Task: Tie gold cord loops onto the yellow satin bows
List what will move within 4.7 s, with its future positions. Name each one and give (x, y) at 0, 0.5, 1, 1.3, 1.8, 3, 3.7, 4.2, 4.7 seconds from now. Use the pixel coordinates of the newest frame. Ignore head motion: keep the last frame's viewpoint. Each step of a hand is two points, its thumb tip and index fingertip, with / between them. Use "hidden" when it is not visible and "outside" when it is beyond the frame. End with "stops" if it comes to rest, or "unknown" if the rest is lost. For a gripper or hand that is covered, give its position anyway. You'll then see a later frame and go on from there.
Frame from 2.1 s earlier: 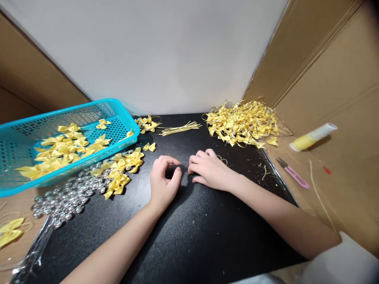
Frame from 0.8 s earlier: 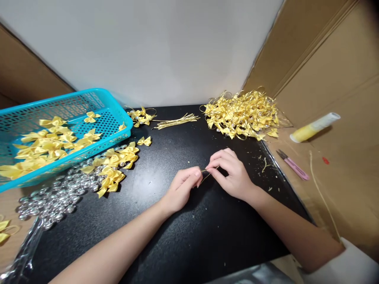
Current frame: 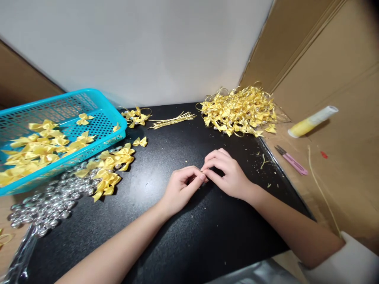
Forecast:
thin gold cord: (202, 171) (198, 172) (199, 176) (200, 178) (198, 178) (200, 171) (199, 170) (200, 178) (197, 176)
left hand: (205, 175)/(206, 184) (197, 172)/(196, 183) (195, 175)/(194, 190) (197, 180)/(194, 194) (193, 175)/(188, 190) (191, 162)/(194, 175) (187, 167)/(181, 181) (197, 175)/(200, 166) (190, 164)/(197, 164)
right hand: (204, 170)/(205, 172) (199, 178)/(204, 181) (201, 173)/(205, 177) (202, 172)/(204, 177) (202, 174)/(205, 178) (207, 168)/(210, 173) (209, 164)/(211, 163) (213, 162)/(213, 164) (208, 171)/(207, 177)

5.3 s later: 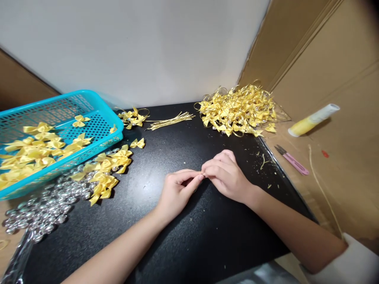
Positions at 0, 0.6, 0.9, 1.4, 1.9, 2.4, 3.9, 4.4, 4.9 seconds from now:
thin gold cord: (203, 174) (198, 174) (197, 175) (197, 179) (193, 174) (193, 174) (198, 169) (193, 174) (198, 177)
left hand: (204, 177)/(207, 181) (197, 176)/(197, 184) (195, 174)/(195, 185) (193, 177)/(196, 188) (189, 174)/(192, 186) (189, 173)/(192, 185) (187, 171)/(183, 189) (201, 181)/(194, 162) (195, 175)/(198, 177)
right hand: (207, 171)/(205, 179) (198, 180)/(202, 180) (198, 180)/(203, 182) (202, 174)/(204, 180) (201, 173)/(198, 178) (200, 172)/(194, 176) (214, 158)/(209, 161) (206, 167)/(206, 170) (204, 173)/(206, 183)

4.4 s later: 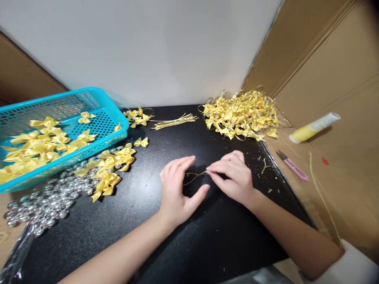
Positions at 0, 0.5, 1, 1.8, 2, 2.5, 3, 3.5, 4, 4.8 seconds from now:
thin gold cord: (196, 175) (201, 178) (203, 179) (202, 177) (199, 174) (201, 178) (201, 180) (201, 182) (200, 181) (203, 176)
left hand: (204, 182)/(197, 163) (198, 176)/(201, 178) (201, 178)/(204, 175) (201, 179)/(203, 183) (200, 178)/(200, 186) (200, 178)/(200, 189) (197, 182)/(197, 194) (198, 184)/(197, 196) (196, 180)/(195, 193) (201, 176)/(200, 182)
right hand: (209, 168)/(209, 172) (207, 174)/(209, 185) (210, 179)/(209, 189) (203, 178)/(203, 176) (201, 180)/(205, 181) (203, 175)/(208, 179) (201, 175)/(206, 180) (201, 175)/(205, 181) (203, 181)/(207, 182) (206, 175)/(208, 179)

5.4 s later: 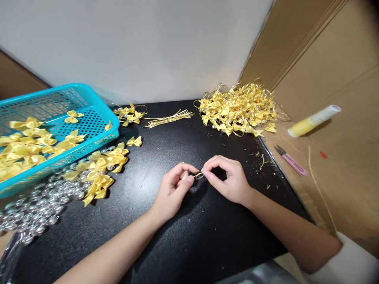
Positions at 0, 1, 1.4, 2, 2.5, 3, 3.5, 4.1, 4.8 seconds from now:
left hand: (196, 175)/(197, 177) (194, 173)/(192, 176) (201, 180)/(200, 181) (199, 176)/(198, 184) (196, 174)/(197, 183) (199, 178)/(200, 181) (203, 176)/(203, 182) (202, 175)/(201, 182) (204, 178)/(202, 186)
right hand: (206, 173)/(207, 177) (207, 170)/(210, 172) (210, 164)/(213, 166) (203, 178)/(204, 174) (207, 171)/(207, 175) (208, 169)/(208, 174) (206, 172)/(205, 173) (215, 166)/(210, 164) (204, 176)/(204, 178)

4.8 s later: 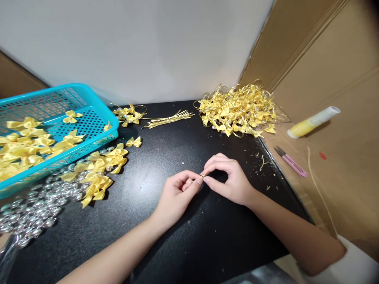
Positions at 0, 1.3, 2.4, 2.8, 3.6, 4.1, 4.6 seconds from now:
right hand: (204, 177)/(203, 180) (207, 181)/(205, 171) (211, 183)/(211, 166) (206, 179)/(207, 174) (204, 179)/(209, 173) (209, 177)/(209, 173) (206, 178)/(206, 175)

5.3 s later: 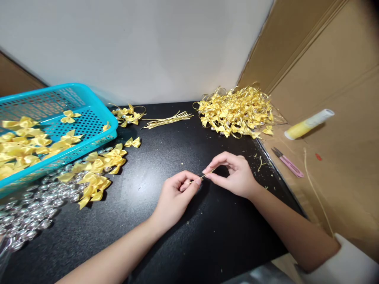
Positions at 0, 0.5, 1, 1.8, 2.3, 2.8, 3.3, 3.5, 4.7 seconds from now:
thin gold cord: (207, 174) (206, 173) (206, 174) (207, 172) (205, 173) (204, 181) stops
pink thread snips: (288, 163) (288, 163) (288, 163) (288, 163) (288, 163) (288, 163) (288, 163) (296, 160) (222, 194)
right hand: (205, 176)/(210, 170) (209, 173)/(213, 170) (213, 171)/(216, 169) (216, 167)/(221, 165) (213, 167)/(218, 161) (212, 174)/(211, 169) (282, 155)/(292, 155) (281, 158)/(289, 159) (220, 197)/(218, 196)

